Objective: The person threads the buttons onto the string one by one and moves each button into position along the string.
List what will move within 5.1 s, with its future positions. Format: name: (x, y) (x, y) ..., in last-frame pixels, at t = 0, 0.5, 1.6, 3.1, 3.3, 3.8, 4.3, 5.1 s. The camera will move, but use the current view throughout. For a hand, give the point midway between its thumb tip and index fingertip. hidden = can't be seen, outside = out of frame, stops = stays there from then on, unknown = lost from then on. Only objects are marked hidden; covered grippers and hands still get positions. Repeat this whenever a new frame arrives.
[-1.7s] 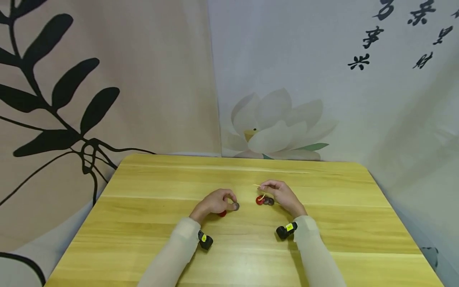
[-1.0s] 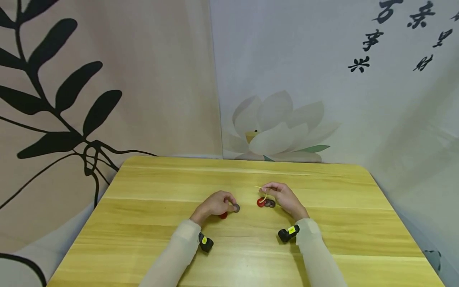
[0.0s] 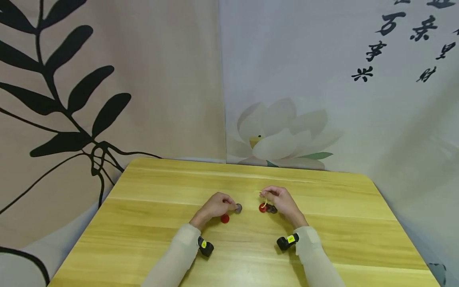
gray-brown button: (238, 208) (236, 202) (239, 191) (244, 191) (244, 192) stops
yellow string with buttons: (267, 203) (266, 205) (259, 202) (252, 196) (251, 196) (251, 198) stops
left hand: (232, 207) (230, 202) (232, 192) (237, 192) stops
right hand: (257, 193) (254, 191) (247, 194) (246, 198) (246, 198) stops

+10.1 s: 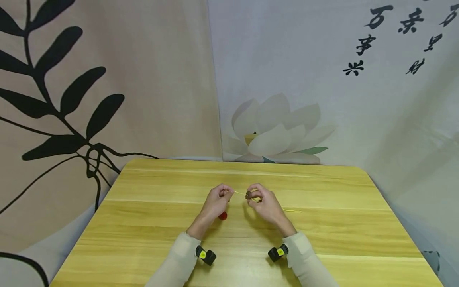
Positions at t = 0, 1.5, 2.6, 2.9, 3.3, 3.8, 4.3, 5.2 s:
gray-brown button: (249, 195) (254, 196) (257, 201) (258, 201) (259, 201) (258, 203) stops
right hand: (243, 196) (250, 197) (252, 202) (252, 202) (253, 202) (254, 202) (254, 202) (249, 196)

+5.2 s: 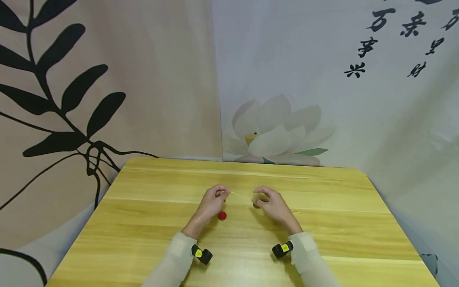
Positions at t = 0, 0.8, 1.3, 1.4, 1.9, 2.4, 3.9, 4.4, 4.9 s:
yellow string with buttons: (250, 200) (242, 198) (242, 198) (242, 198) (266, 205) stops
left hand: (225, 191) (224, 192) (223, 193) (223, 194) (220, 195) (218, 202) (220, 215) (220, 213) (218, 207)
right hand: (249, 196) (229, 194) (228, 196) (228, 196) (229, 198) stops

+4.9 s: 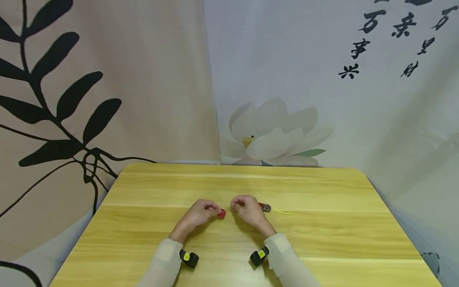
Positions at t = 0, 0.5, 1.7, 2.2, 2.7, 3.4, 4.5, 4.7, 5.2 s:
red button: (222, 214) (218, 204) (222, 199) (224, 199) (226, 198) (228, 199) stops
left hand: (216, 211) (213, 202) (216, 197) (218, 197) (221, 197) (222, 197) stops

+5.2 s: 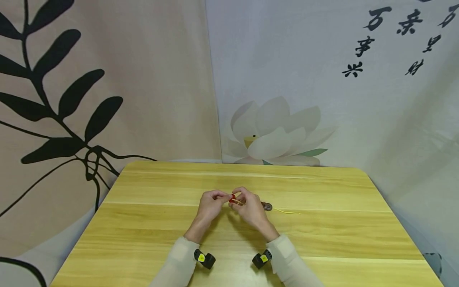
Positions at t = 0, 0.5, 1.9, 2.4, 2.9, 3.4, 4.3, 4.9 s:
red button: (232, 199) (233, 198) (237, 199) (236, 199) (235, 198) (237, 198) (238, 198) (241, 201)
yellow string with buttons: (266, 206) (266, 207) (269, 207) (269, 206) (268, 207) (269, 207) (250, 204) (251, 205)
left hand: (226, 197) (227, 196) (229, 199) (228, 200) (226, 199) (222, 198) (216, 197) (215, 197)
right hand: (227, 199) (227, 199) (231, 199) (230, 200) (229, 199) (231, 198) (232, 200) (236, 201)

